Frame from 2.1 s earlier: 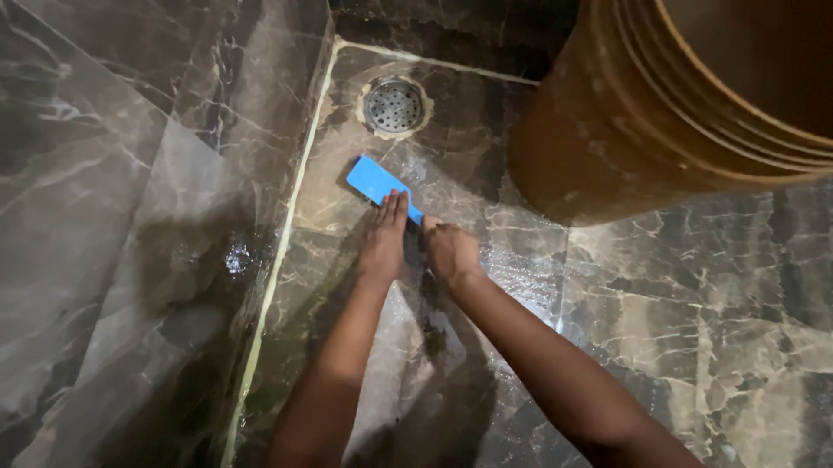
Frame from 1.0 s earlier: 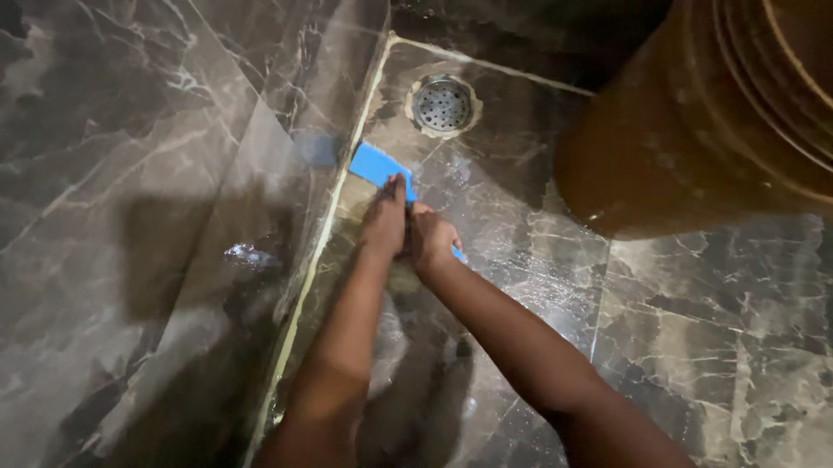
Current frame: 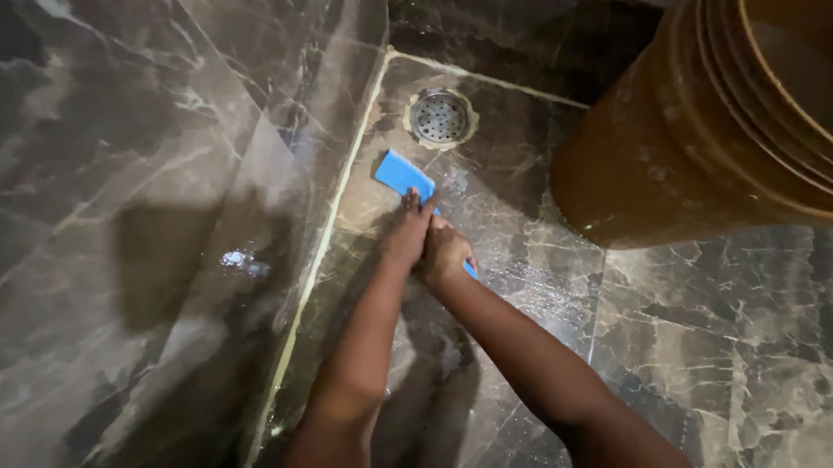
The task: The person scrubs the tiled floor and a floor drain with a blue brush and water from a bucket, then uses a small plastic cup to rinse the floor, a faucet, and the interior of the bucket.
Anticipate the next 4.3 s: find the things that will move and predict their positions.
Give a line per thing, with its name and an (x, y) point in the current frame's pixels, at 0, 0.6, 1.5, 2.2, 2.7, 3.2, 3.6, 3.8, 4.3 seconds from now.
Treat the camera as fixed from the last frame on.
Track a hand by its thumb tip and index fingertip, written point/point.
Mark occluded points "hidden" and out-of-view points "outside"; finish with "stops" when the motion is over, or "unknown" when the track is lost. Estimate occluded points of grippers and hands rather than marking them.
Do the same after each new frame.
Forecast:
blue scrub brush: (423, 194) (438, 208) (455, 201) (483, 192) (491, 226) (503, 212) (493, 210) (483, 239) (467, 202)
left hand: (422, 220)/(434, 191) (433, 233)/(449, 208) (453, 223)/(467, 198) (482, 215)/(490, 197) (484, 254)/(501, 231) (495, 239)/(512, 212) (492, 231)/(502, 214) (476, 269)/(493, 243) (463, 225)/(476, 203)
right hand: (422, 251)/(440, 223) (440, 263)/(454, 234) (462, 254)/(472, 225) (492, 240)/(503, 222) (482, 289)/(499, 254) (505, 273)/(512, 248) (489, 284)/(500, 242) (486, 307)/(495, 276) (470, 269)/(480, 236)

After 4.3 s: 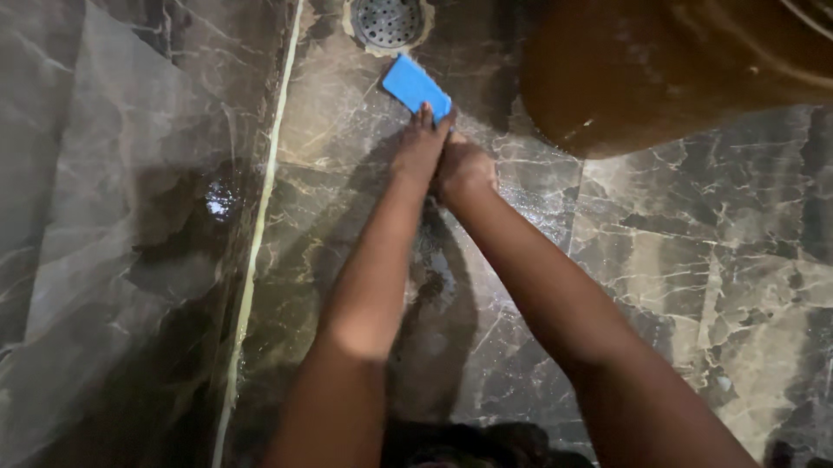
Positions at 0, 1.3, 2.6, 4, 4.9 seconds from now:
blue scrub brush: (436, 107) (407, 77) (377, 88) (352, 109) (343, 70)
left hand: (435, 136)/(450, 109) (407, 106)/(424, 74) (380, 111)/(394, 82) (351, 149)/(363, 110) (347, 104)/(359, 73)
right hand: (437, 183)/(449, 145) (408, 134)/(422, 105) (382, 144)/(392, 113) unknown

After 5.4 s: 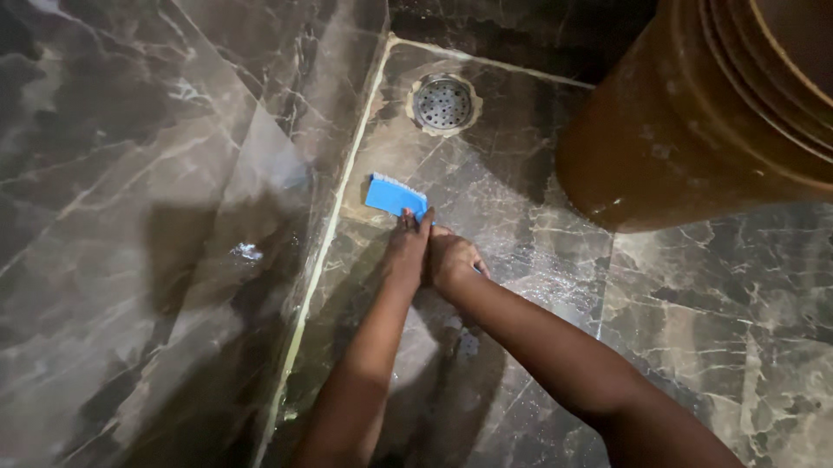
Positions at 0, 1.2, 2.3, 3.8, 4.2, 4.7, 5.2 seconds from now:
blue scrub brush: (418, 208) (440, 202) (443, 195) (467, 213) (470, 185) (471, 198) (472, 214)
left hand: (414, 237)/(429, 208) (433, 234)/(450, 207) (438, 223)/(450, 197) (462, 239)/(476, 216) (464, 210)/(478, 192) (466, 219)/(479, 201) (464, 240)/(480, 219)
right hand: (430, 278)/(430, 232) (447, 266)/(451, 219) (451, 255)/(462, 217) (472, 290)/(476, 239) (471, 264)/(481, 210) (473, 278)/(486, 213) (475, 294)/(484, 239)

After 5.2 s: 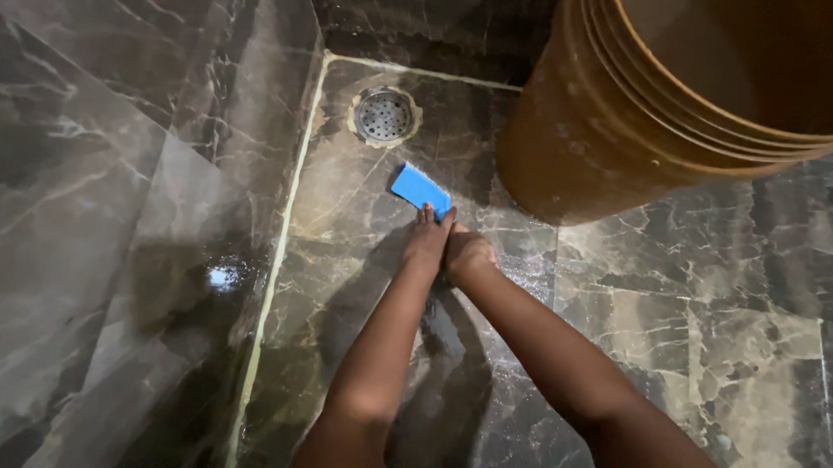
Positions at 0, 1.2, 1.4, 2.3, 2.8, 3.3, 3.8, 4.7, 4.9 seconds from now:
blue scrub brush: (440, 204) (447, 207) (451, 209) (395, 209) (397, 183) (414, 195) (578, 213) hidden hidden
left hand: (437, 231)/(451, 208) (439, 269)/(447, 219) (451, 253)/(448, 226) (412, 229)/(416, 221) (418, 219)/(416, 206) (447, 258)/(428, 234) (620, 390)/(570, 309) unknown
right hand: (447, 286)/(453, 228) (445, 255)/(459, 238) (443, 247)/(459, 248) (404, 221)/(412, 227) (411, 206)/(412, 212) (448, 243)/(450, 258) outside/(676, 362) unknown

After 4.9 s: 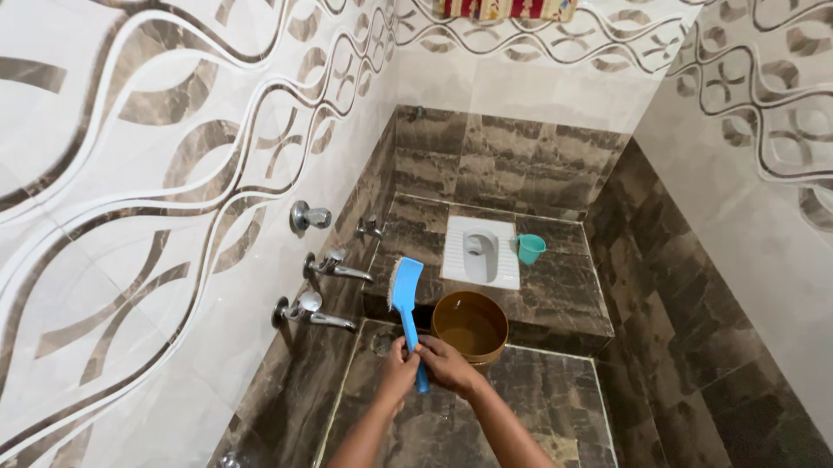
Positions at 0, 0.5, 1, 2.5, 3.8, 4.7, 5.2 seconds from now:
blue scrub brush: (407, 316) (403, 319) (399, 338) (371, 316) (317, 273) stops
left hand: (417, 350)/(412, 338) (414, 348)/(409, 340) (405, 359)/(401, 353) (378, 340)/(369, 331) (316, 292)/(315, 280) (311, 298)/(311, 280) (323, 286)/(318, 269)
right hand: (417, 347)/(408, 345) (412, 348)/(402, 349) (405, 357)/(397, 366) (377, 336)/(369, 346) (319, 291)/(321, 294) (321, 286)/(323, 282) (341, 284)/(343, 281)

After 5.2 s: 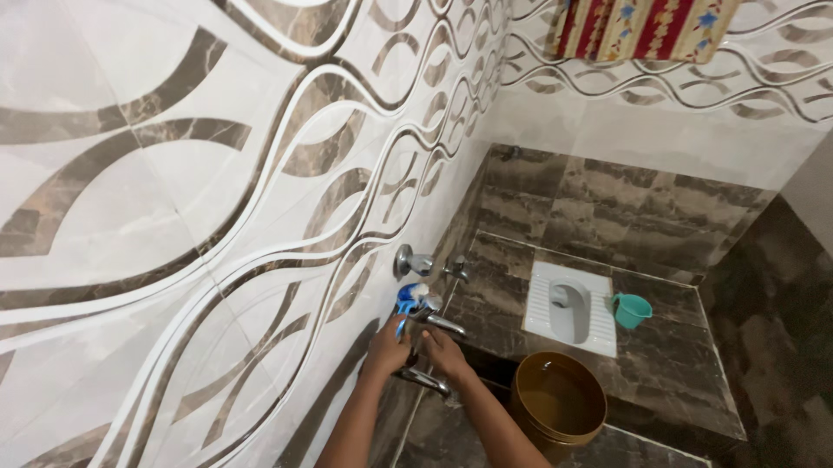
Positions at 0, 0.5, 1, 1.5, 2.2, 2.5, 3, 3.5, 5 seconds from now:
blue scrub brush: (404, 316) (376, 319) (376, 319) (376, 319) (376, 319) (376, 319) hidden hidden hidden
left hand: (407, 335)/(403, 313) (430, 330)/(423, 307) (515, 333)/(504, 303) (594, 342)/(586, 313) (674, 334)/(668, 307) (684, 313)/(680, 291) (688, 277)/(687, 259) (685, 260)/(683, 246) (682, 235)/(679, 224)
right hand: (425, 334)/(425, 329) (468, 333)/(466, 327) (582, 347)/(573, 337) (715, 371)/(696, 359) outside/(817, 374) outside/(819, 350) (811, 315)/(793, 312) (807, 301)/(792, 300) (746, 246)/(731, 248)

